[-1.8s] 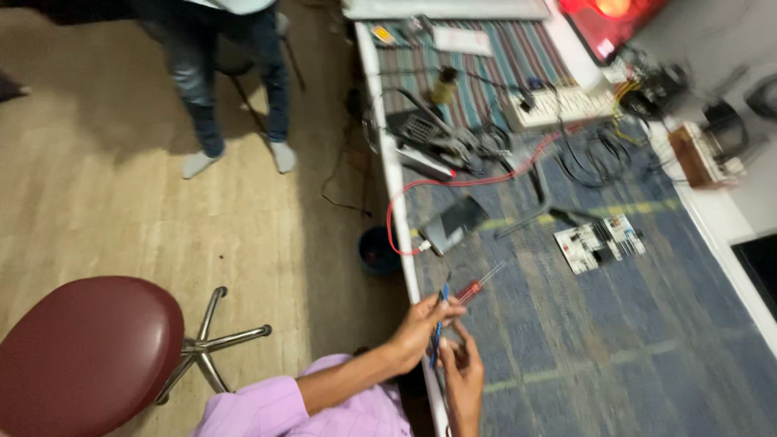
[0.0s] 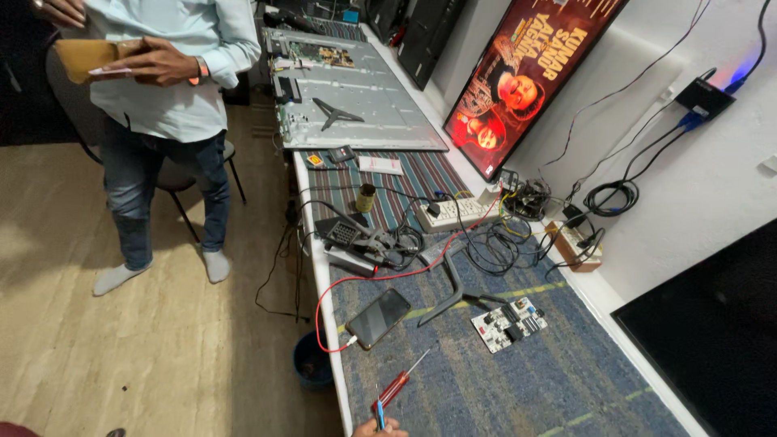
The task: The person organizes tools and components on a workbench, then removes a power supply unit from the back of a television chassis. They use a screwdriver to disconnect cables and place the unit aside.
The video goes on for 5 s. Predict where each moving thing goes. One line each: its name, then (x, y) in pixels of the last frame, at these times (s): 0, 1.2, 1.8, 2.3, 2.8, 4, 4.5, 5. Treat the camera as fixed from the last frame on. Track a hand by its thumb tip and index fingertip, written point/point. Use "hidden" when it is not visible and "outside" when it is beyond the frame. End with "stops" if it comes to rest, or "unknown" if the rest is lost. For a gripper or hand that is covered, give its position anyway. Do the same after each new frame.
blue pry tool with tweezers: (380, 416) (445, 393) (430, 372) stops
folded purple banknote: hidden hidden hidden hidden hidden (219, 180) (219, 222) (258, 222)
left hand: (408, 408)/(415, 405) (387, 385)/(394, 395) (346, 300)/(343, 288) (343, 281)/(357, 236) (340, 282)/(352, 238) (369, 354)/(371, 349) (233, 226)/(247, 224) (269, 256)/(280, 257)
right hand: (360, 432)/(366, 417) (442, 413)/(447, 416) (454, 422)/(458, 423) (454, 422)/(456, 426) (452, 419)/(453, 424) (376, 329)/(379, 324) (343, 333)/(343, 330) (345, 345)/(344, 342)

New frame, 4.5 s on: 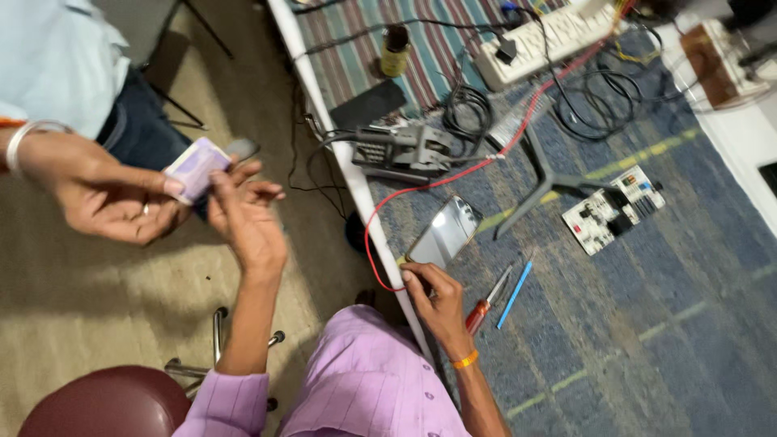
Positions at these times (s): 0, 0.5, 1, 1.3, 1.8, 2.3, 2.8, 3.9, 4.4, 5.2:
folded purple banknote: (198, 170) (252, 159) (307, 148) (351, 197) (536, 325) stops
small white and green circuit board: (613, 210) (613, 210) (613, 210) (613, 210) (613, 210) (615, 206) (652, 240) outside outside outside
left hand: (219, 181)/(238, 163) (287, 205)/(301, 196) (402, 262)/(405, 261) (374, 255)/(377, 251) (415, 251)/(422, 264) (429, 264)/(435, 274) (442, 263)/(445, 271) (618, 215)/(626, 210) (617, 216)/(619, 215) (613, 253)/(612, 241)
right hand: (406, 274)/(405, 267) (411, 284)/(408, 276) (410, 255)/(404, 239) (375, 210)/(373, 199) (542, 332)/(552, 330) (559, 210)/(633, 224) (668, 269)/(639, 237) (733, 113)/outside (767, 94)/outside (613, 177)/(625, 167)

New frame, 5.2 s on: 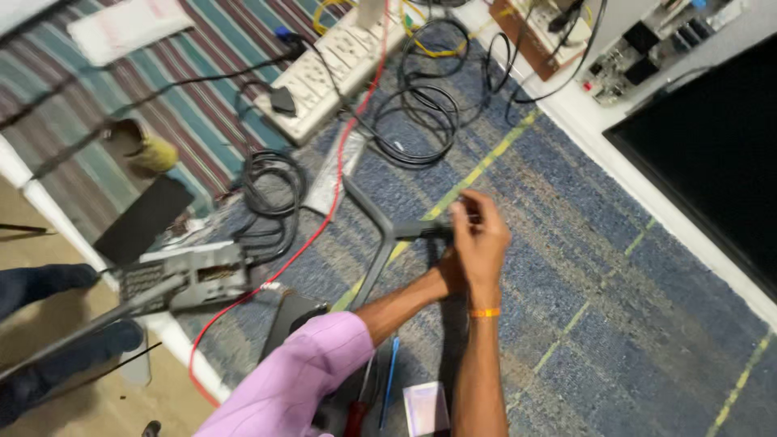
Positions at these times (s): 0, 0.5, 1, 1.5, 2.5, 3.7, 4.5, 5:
gray Y-shaped TV stand leg: (391, 232) (452, 272) (434, 391) (359, 427) (57, 85) stops
soldering station with iron and holder: (188, 277) (188, 277) (188, 277) (188, 277) (188, 277) (210, 285) (181, 299) (194, 312)
left hand: (498, 264)/(495, 249) (360, 345)/(360, 323) (395, 406)/(391, 366) (359, 419)/(364, 388) (95, 102)/(79, 74) (184, 264)/(205, 235) (172, 310)/(206, 264) (137, 197)/(159, 185)
right hand: (455, 208)/(465, 191) (461, 288)/(479, 265) (448, 393)/(466, 372) outside (310, 323)/(319, 313) (228, 322)/(257, 315) (187, 333)/(246, 330) (193, 350)/(241, 337)

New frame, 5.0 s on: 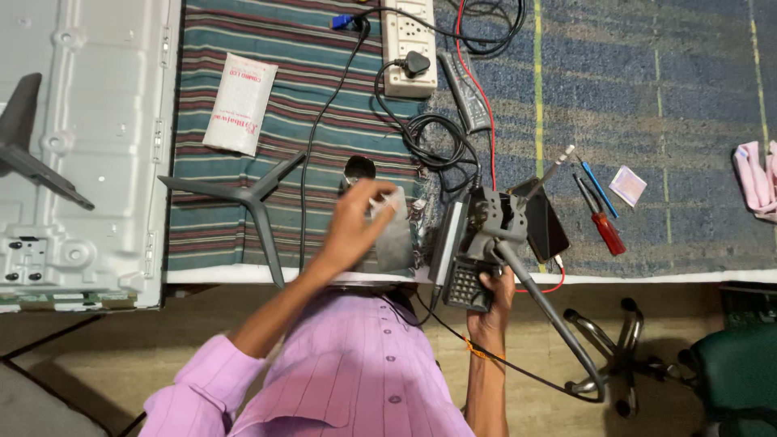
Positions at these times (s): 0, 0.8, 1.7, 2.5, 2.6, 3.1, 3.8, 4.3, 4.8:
soldering station with iron and holder: (478, 248) (460, 230) (460, 229) (478, 224) (478, 224) (478, 224) (478, 224) hidden hidden
flat dark screen protector with yellow logo: (391, 233) (391, 233) (391, 233) (360, 264) (336, 272) (258, 357) (30, 395) outside hidden
wooden drawer with gray front and metal handle: hidden hidden hidden hidden hidden hidden (91, 280) (81, 364) (74, 409)
left hand: (395, 207)/(394, 190) (415, 87)/(406, 50) (385, 210)/(375, 193) (324, 254)/(327, 249) (302, 261)/(308, 258) (224, 321)/(237, 316) outside/(56, 270) (31, 365)/(47, 355) (29, 414)/(29, 402)
right hand: (484, 276)/(494, 249) (464, 252)/(483, 237) (465, 252)/(482, 233) (619, 319)/(634, 315) (612, 325)/(642, 321) (289, 360)/(291, 336) (70, 405)/(85, 383) outside outside

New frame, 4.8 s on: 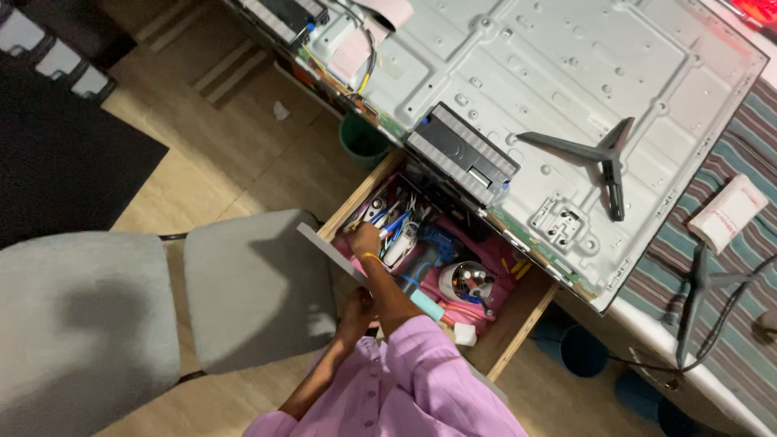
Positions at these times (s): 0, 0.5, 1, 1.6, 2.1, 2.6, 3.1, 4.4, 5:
wooden drawer with gray front and metal handle: (395, 310) (416, 288) (443, 255) (460, 231) stops
black TV speaker with gray strips: (463, 154) (463, 154) (463, 154) (463, 154) (452, 156) (450, 159) (450, 166) (450, 114) (453, 119)
left hand: (389, 295)/(381, 284) (416, 273)/(402, 254) (393, 250)/(394, 230) (381, 220)/(386, 214) (379, 174)/(377, 164) (423, 189)/(439, 129) (412, 189)/(451, 144) (352, 118)/(349, 97) (280, 48)/outside
right hand: (341, 213)/(350, 218) (405, 255)/(406, 248) (439, 261)/(439, 252) (470, 191)/(469, 180) (439, 204)/(459, 145) (456, 214)/(459, 146) (455, 208)/(457, 148) (431, 113)/(439, 93) (329, 76)/(341, 48)

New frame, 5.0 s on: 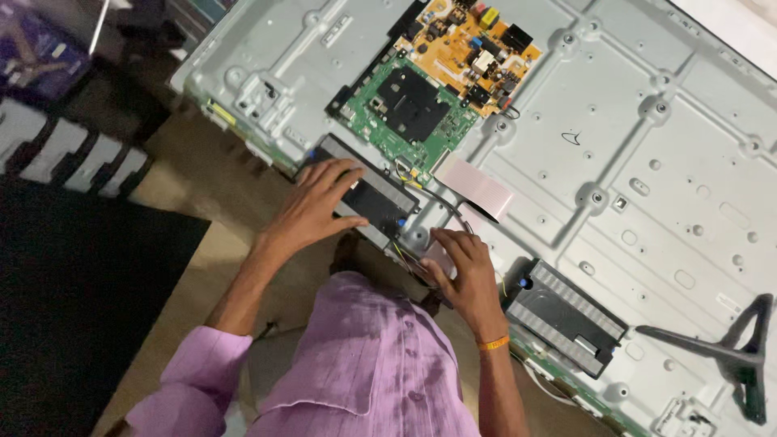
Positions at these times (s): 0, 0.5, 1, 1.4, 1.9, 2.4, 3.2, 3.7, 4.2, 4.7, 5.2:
black TV speaker with gray strips and white label: (362, 192) (359, 195) (361, 194) (354, 197) (355, 187) (348, 182) stops
black and yellow cable harness: (454, 211) (454, 211) (454, 211) (454, 211) (454, 211) (468, 228) stops
left hand: (363, 227)/(361, 173) (316, 215)/(360, 152) (313, 212)/(360, 162) (312, 225)/(358, 178) (307, 197)/(357, 161) (392, 186)/(414, 173) (398, 190)/(410, 186) (397, 188)/(405, 188) (400, 189)/(402, 189) (413, 180)/(418, 172) (411, 180)/(417, 171)
right hand: (421, 266)/(433, 233) (356, 251)/(383, 186) (373, 251)/(387, 189) (340, 266)/(373, 202) (394, 211)/(407, 209) (407, 190)/(417, 198) (399, 193)/(412, 200) (401, 195)/(406, 201) (401, 195)/(407, 198) (403, 189)/(410, 199) (409, 221)/(417, 219)

